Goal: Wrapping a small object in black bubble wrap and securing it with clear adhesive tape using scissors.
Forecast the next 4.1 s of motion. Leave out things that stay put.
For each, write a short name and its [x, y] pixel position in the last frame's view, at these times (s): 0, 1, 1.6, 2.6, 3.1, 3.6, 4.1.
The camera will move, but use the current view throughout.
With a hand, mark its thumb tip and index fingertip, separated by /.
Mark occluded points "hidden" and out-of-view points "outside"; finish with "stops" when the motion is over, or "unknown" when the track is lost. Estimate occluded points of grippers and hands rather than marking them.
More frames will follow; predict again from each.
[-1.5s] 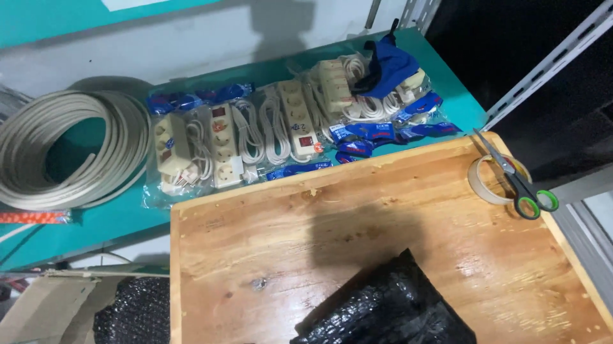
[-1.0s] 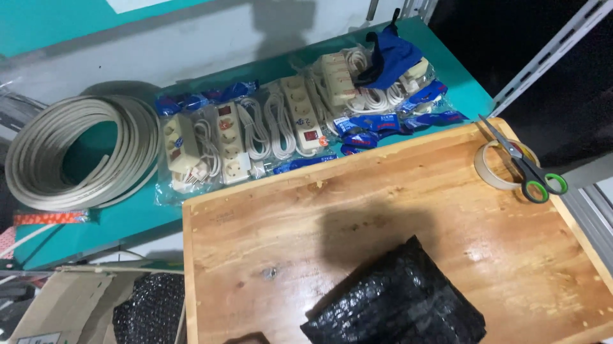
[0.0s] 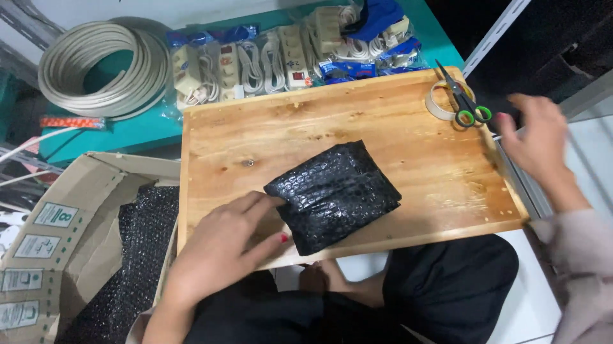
scissors with black and green handles: [461, 97] [417, 91] [328, 80] [327, 103] [325, 97] [336, 95] [369, 67]
roll of clear adhesive tape: [449, 100] [408, 108] [328, 76] [325, 95] [324, 95] [319, 97] [348, 81]
left hand: [287, 239]/[285, 206] [159, 293]/[162, 295] [316, 102]/[313, 82] [306, 105]/[301, 94] [301, 104]/[302, 102] [294, 108]/[296, 108] [309, 105]/[313, 109]
right hand: [502, 117]/[511, 100] [402, 119]/[421, 82] [347, 65]/[321, 70] [339, 99]/[327, 103] [337, 95]/[328, 99] [332, 92]/[318, 98] [335, 81]/[334, 83]

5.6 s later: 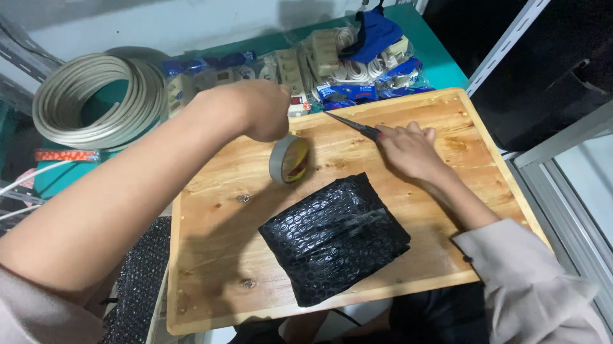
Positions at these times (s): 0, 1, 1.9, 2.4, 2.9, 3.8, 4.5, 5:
scissors with black and green handles: [369, 132] [344, 170] [326, 169] [328, 171] [332, 173] stops
roll of clear adhesive tape: [289, 160] [294, 183] [291, 183] [289, 189] stops
left hand: [276, 118]/[270, 115] [292, 156]/[302, 129] [287, 158]/[292, 133] [288, 151]/[291, 129] unknown
right hand: [382, 142]/[376, 137] [375, 196]/[358, 160] [354, 188]/[336, 161] [359, 180]/[342, 165] [356, 183]/[339, 164] [356, 176]/[341, 162] stops

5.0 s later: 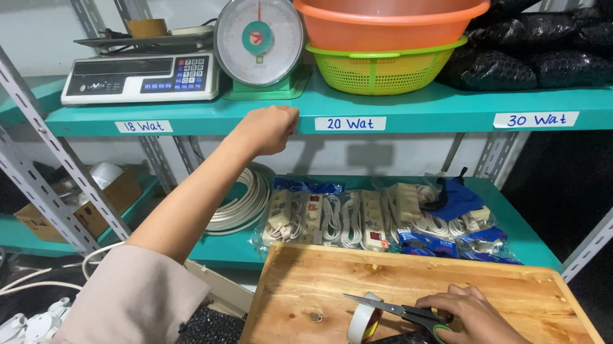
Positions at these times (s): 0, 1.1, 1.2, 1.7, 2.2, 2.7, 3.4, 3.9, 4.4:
scissors with black and green handles: [406, 313] [408, 311] [406, 306] [411, 296] [464, 274] [443, 285] [390, 258] [400, 254] [459, 285]
roll of clear adhesive tape: [365, 320] [365, 313] [364, 305] [367, 308] [362, 302] [356, 305] [386, 283] [396, 288] [404, 290]
strip of clear tape: [297, 132] [287, 141] hidden hidden hidden hidden hidden hidden hidden
left hand: [274, 132]/[285, 132] [354, 292]/[360, 251] [359, 295]/[372, 259] [375, 293]/[375, 275] [366, 286]/[369, 275] [355, 282]/[360, 280] [367, 254]/[370, 257] [385, 247]/[391, 249] [418, 262]/[419, 265]
right hand: [435, 328]/[415, 305] [435, 332]/[417, 303] [437, 328]/[421, 301] [442, 319]/[426, 292] [471, 305]/[463, 273] [447, 313]/[435, 288] [375, 266]/[379, 249] [394, 280]/[390, 265] [468, 318]/[466, 288]

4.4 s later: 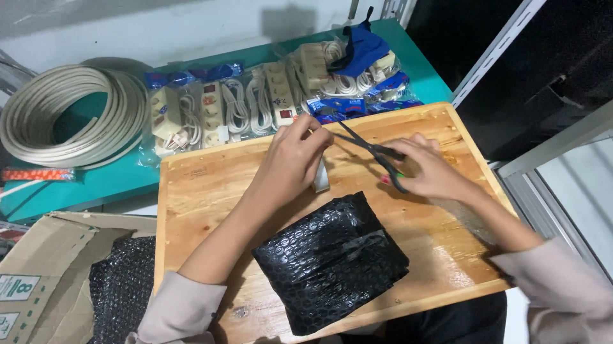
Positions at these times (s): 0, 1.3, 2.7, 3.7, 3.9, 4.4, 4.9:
black bubble-wrapped package: [330, 262] [330, 262] [330, 262] [338, 266] [338, 267] [321, 233] [308, 232]
scissors with black and green handles: [372, 150] [380, 160] [439, 183] [432, 184] stops
roll of clear adhesive tape: [320, 172] [411, 182] stops
strip of clear tape: hidden [301, 136] [332, 187] [293, 217] [292, 224] [299, 250] [283, 250]
left hand: [325, 143]/[328, 146] [301, 132]/[310, 131] [341, 200]/[334, 178] [290, 253]/[272, 246] [297, 256]/[283, 247] [298, 251]/[276, 235] [268, 245]/[256, 234]
right hand: [381, 179]/[378, 151] [409, 172]/[393, 156] [444, 202]/[466, 188] [286, 218]/[281, 217] [286, 217]/[283, 214] [295, 246]/[294, 238] [275, 256]/[271, 254]

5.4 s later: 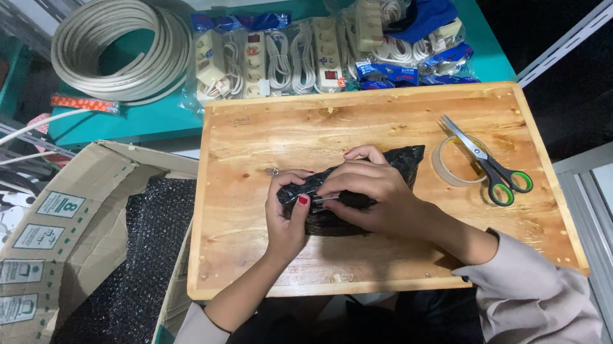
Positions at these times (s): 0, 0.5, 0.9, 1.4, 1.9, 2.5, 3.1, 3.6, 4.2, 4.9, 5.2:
black bubble-wrapped package: [351, 193] [351, 193] [350, 193] [349, 193] [351, 193] [355, 198] [362, 208] [367, 211] [359, 210] [335, 171] [343, 159]
strip of clear tape: [322, 199] [322, 199] [322, 196] [322, 193] [324, 193] [320, 208] [322, 206] [323, 213] hidden hidden hidden
left hand: [303, 194]/[300, 185] [303, 192]/[301, 186] [304, 193]/[300, 185] [327, 205]/[302, 186] [329, 205]/[302, 187] [337, 219]/[312, 211] [338, 229]/[316, 223] [340, 237]/[320, 230] [339, 233]/[319, 221] [324, 190]/[279, 145] [323, 185]/[296, 139]
right hand: [322, 201]/[319, 199] [321, 199]/[318, 198] [320, 199]/[317, 197] [320, 197]/[317, 192] [324, 193]/[319, 192] [329, 204]/[319, 204] [331, 205]/[328, 212] [330, 214]/[342, 220] [337, 189]/[342, 184] [339, 170]/[341, 129] [341, 149]/[337, 121]

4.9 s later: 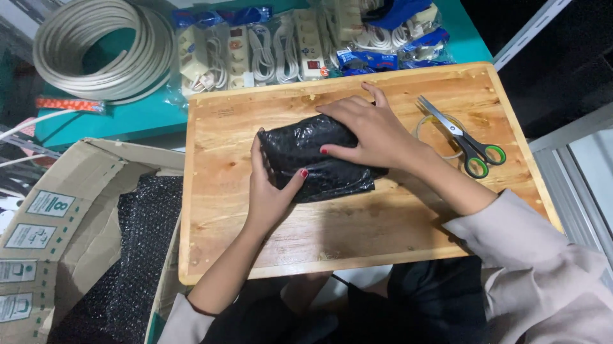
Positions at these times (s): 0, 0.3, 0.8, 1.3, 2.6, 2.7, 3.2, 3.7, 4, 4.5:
black bubble-wrapped package: [321, 159] [329, 146] [327, 149] [327, 149] [327, 149] [327, 149] [327, 149] [327, 149] [327, 149] [331, 165]
strip of clear tape: hidden hidden outside outside outside outside outside [454, 37] [442, 24] [386, 114]
left hand: [307, 172]/[261, 131] [305, 167]/[277, 125] outside outside outside outside outside [437, 52]/[433, 51] [403, 80]/[368, 9] [360, 143]/[337, 128]
right hand: [320, 152]/[319, 112] [321, 132]/[317, 106] outside outside outside outside outside [456, 34]/[438, 29] [450, 30]/[431, 24] [381, 110]/[374, 104]

